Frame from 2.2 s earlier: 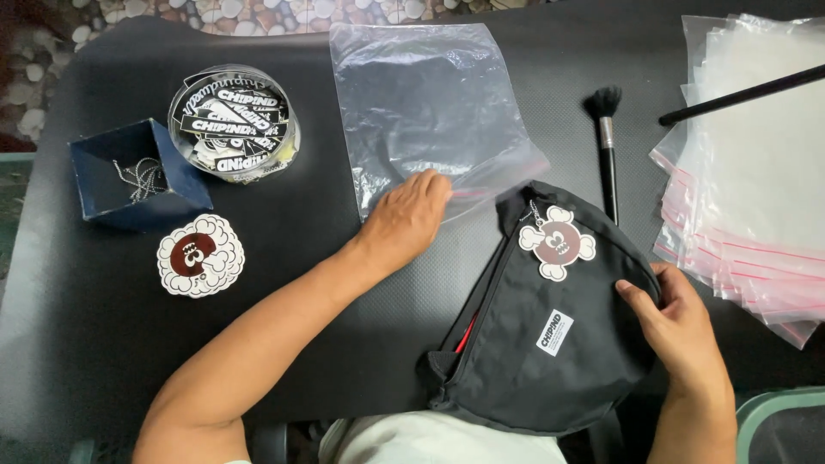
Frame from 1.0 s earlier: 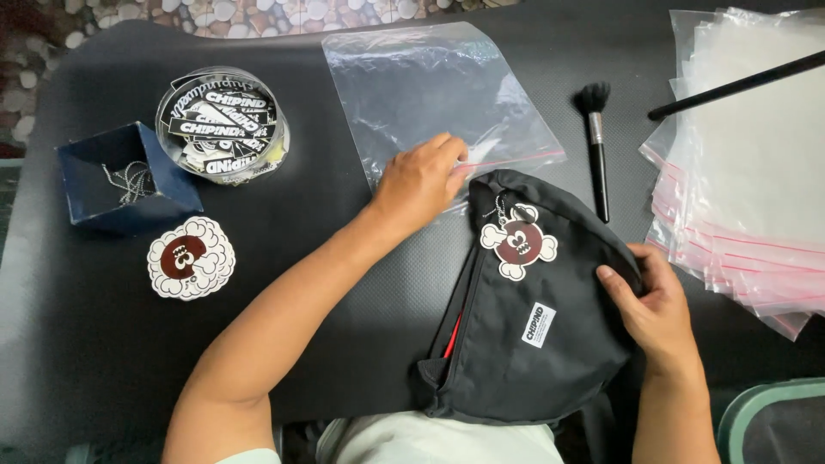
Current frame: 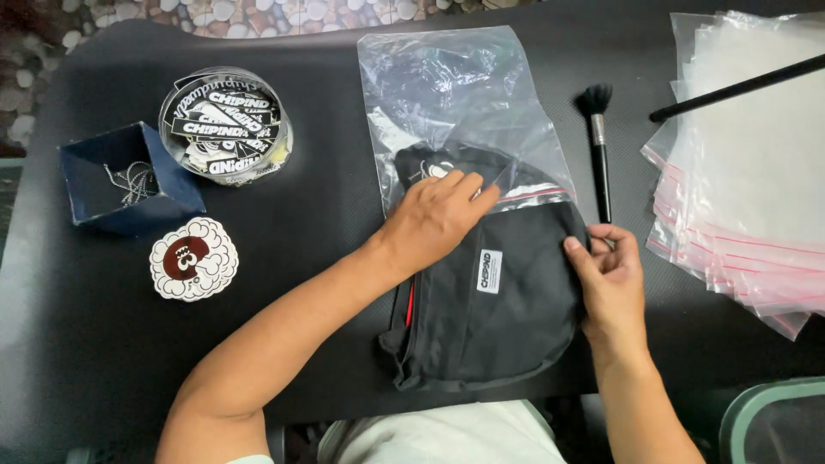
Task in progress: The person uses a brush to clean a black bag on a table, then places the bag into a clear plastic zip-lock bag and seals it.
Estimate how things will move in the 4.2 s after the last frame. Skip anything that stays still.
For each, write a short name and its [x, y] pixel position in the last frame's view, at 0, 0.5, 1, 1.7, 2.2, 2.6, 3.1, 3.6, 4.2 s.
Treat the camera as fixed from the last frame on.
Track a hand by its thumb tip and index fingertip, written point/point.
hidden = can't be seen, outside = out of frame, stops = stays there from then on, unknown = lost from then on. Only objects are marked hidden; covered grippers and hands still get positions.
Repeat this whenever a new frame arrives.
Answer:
black fabric bag with skull tag: [483, 271] [473, 257] [470, 245] [470, 257] [478, 237] [464, 221] [466, 223] [452, 204] [448, 195]
clear plastic zip-lock bag: [459, 122] [454, 125] [454, 124] [472, 146] [468, 141] [436, 128] stops
left hand: [475, 197]/[483, 198] [472, 200]/[487, 202] [416, 217]/[431, 213] [414, 247]/[412, 244] [397, 245]/[416, 241] [398, 240]/[415, 234] [452, 231]/[465, 208] [504, 198]/[512, 199] [388, 230]/[366, 199]
right hand: [575, 241]/[593, 229] [553, 243]/[589, 219] [568, 228]/[577, 201] [545, 274]/[595, 233] [522, 327]/[509, 306] [525, 293]/[536, 246] [550, 253]/[578, 208] [534, 226]/[572, 191] [534, 213]/[553, 182]

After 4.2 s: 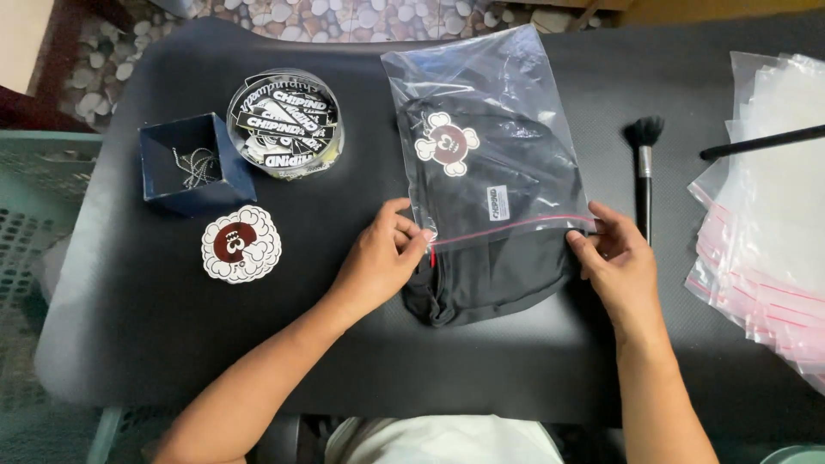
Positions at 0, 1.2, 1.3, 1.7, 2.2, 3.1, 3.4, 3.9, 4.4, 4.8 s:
black fabric bag with skull tag: [487, 210] [482, 218] [484, 219] [485, 219] [482, 220] [472, 231] [473, 224] [485, 247] [539, 258] [532, 250]
clear plastic zip-lock bag: [486, 139] [472, 162] [474, 164] [475, 160] [477, 153] [460, 164] [460, 162] [470, 184] [509, 207] [491, 226]
left hand: [426, 237]/[408, 205] [418, 279]/[401, 230] [428, 290]/[409, 228] [481, 283]/[468, 261] [417, 261]/[414, 264] [410, 283]/[401, 280] [418, 285]/[408, 280] [449, 320]/[435, 317] [429, 146]/[392, 112] [413, 181]/[389, 174]
right hand: [571, 236]/[594, 208] [538, 291]/[564, 255] [550, 285]/[581, 241] [545, 262]/[580, 225] [575, 243]/[585, 237] [510, 322]/[540, 275] [526, 312]/[586, 239] [560, 265]/[584, 237] [641, 248]/[634, 211] [620, 211]/[618, 178]

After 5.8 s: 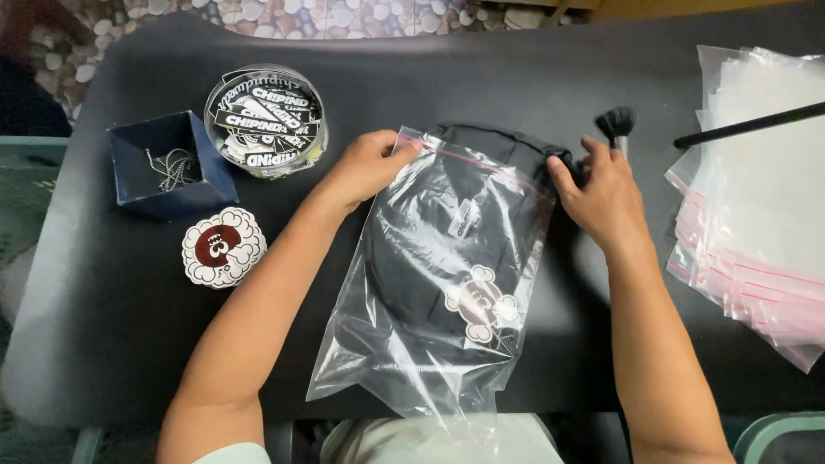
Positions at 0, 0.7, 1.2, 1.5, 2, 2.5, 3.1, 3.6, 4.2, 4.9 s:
black fabric bag with skull tag: [462, 238] [450, 233] [443, 243] [444, 255] [442, 243] [434, 258] [429, 263] [436, 254] [433, 252] [427, 254]
left hand: [417, 144]/[411, 149] [405, 132]/[411, 137] [415, 132]/[420, 135] [403, 125]/[411, 127] [387, 118]/[406, 122] [390, 126]/[404, 129] [480, 154]/[478, 130] [493, 132]/[487, 113] [479, 125]/[478, 110] [479, 127]/[478, 114]
right hand: [551, 163]/[585, 146] [527, 131]/[512, 122] [507, 144]/[484, 133] [499, 131]/[484, 127] [518, 125]/[522, 110] [502, 142]/[502, 143] [511, 167]/[518, 137] [516, 162]/[503, 129] [510, 160]/[501, 140] [510, 150]/[505, 144]

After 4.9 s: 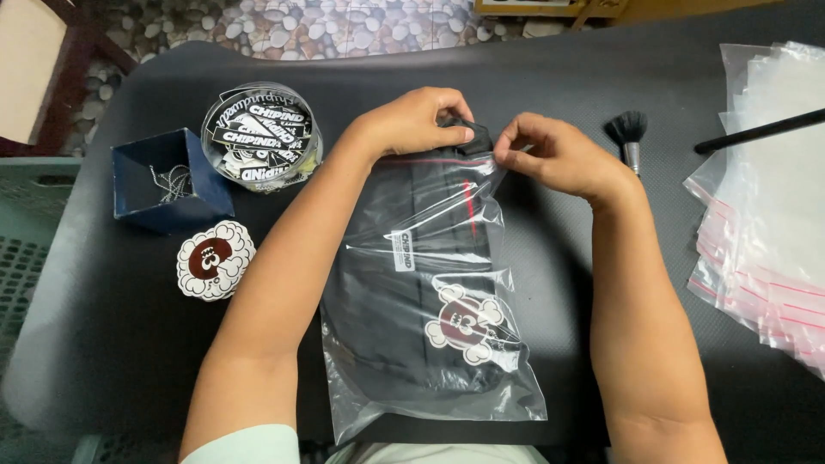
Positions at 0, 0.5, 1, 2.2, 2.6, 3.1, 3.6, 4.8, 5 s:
black fabric bag with skull tag: [415, 268] [427, 270] [439, 287] [454, 282] [447, 272] [447, 272] [447, 272] [454, 286] [455, 287]
clear plastic zip-lock bag: [423, 293] [430, 283] [440, 287] [457, 283] [460, 274] [464, 273] [448, 283] stops
white CHIPIND logo sticker: [277, 115] [277, 115] [277, 115] [277, 115] [264, 108] [257, 98] [423, 48] [440, 141] [442, 157]
left hand: [469, 136]/[470, 124] [480, 85]/[493, 133] [468, 153]/[439, 156] [413, 130]/[394, 135] [391, 139]/[394, 125] [399, 144]/[392, 137] [401, 142]/[401, 140] [434, 158]/[437, 152] [432, 158]/[436, 153]
right hand: [503, 159]/[498, 153] [509, 122]/[513, 126] [505, 148]/[502, 146] [398, 117]/[404, 115] [255, 111]/[290, 111] [280, 93]/[268, 85] [440, 49]/[440, 44] [462, 151]/[443, 122] [461, 156]/[444, 143]

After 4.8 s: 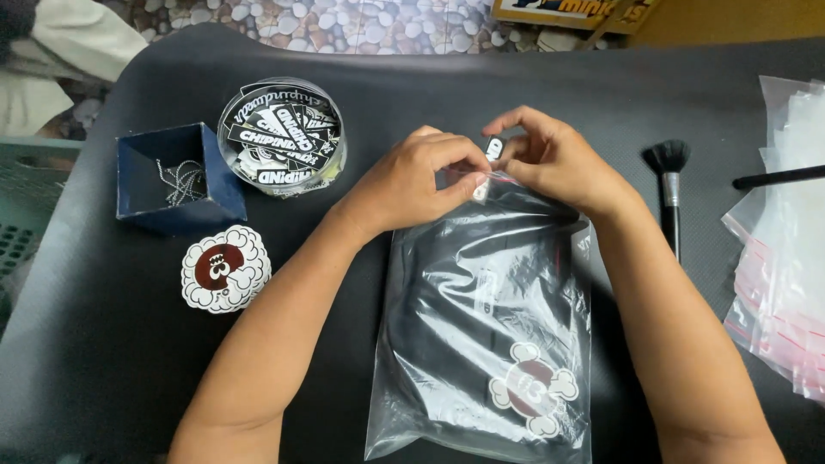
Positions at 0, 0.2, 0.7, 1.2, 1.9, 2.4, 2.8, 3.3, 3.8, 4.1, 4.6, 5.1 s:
black fabric bag with skull tag: [487, 316] [487, 317] [481, 316] [483, 313] [481, 314] [476, 328] stops
white CHIPIND logo sticker: [490, 162] [490, 179] [474, 257] [484, 280] stops
left hand: [482, 180]/[486, 174] [480, 180]/[485, 175] [481, 177]/[488, 166] [450, 157]/[440, 155] [535, 180]/[524, 163] [565, 183]/[548, 177] [545, 193]/[537, 194] [539, 191]/[531, 196] [540, 188]/[530, 188] [537, 185]/[541, 165] [541, 185]/[548, 160] [537, 183]/[536, 181]
right hand: [504, 171]/[486, 138] [502, 176]/[484, 161] [495, 169]/[506, 216] [559, 158]/[569, 166] [551, 186]/[552, 178] [581, 183]/[571, 170] [574, 191]/[567, 185] [560, 217]/[556, 190] [582, 188]/[573, 172] [578, 186]/[570, 173] [554, 204]/[553, 165] [578, 181]/[575, 187]

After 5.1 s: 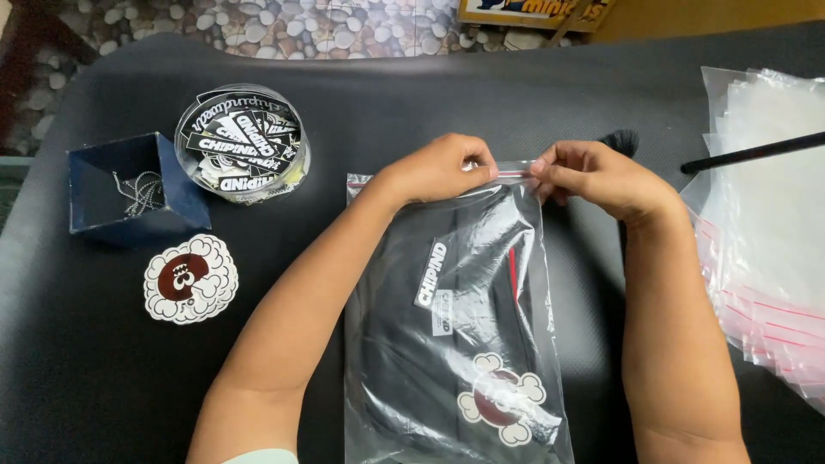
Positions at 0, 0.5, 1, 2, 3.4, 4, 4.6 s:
right hand: [533, 172]/[531, 178] [531, 173]/[532, 179] [532, 168]/[532, 172] [526, 164]/[523, 167] [517, 169]/[512, 172] [514, 172]/[510, 170] [517, 164]/[512, 169]

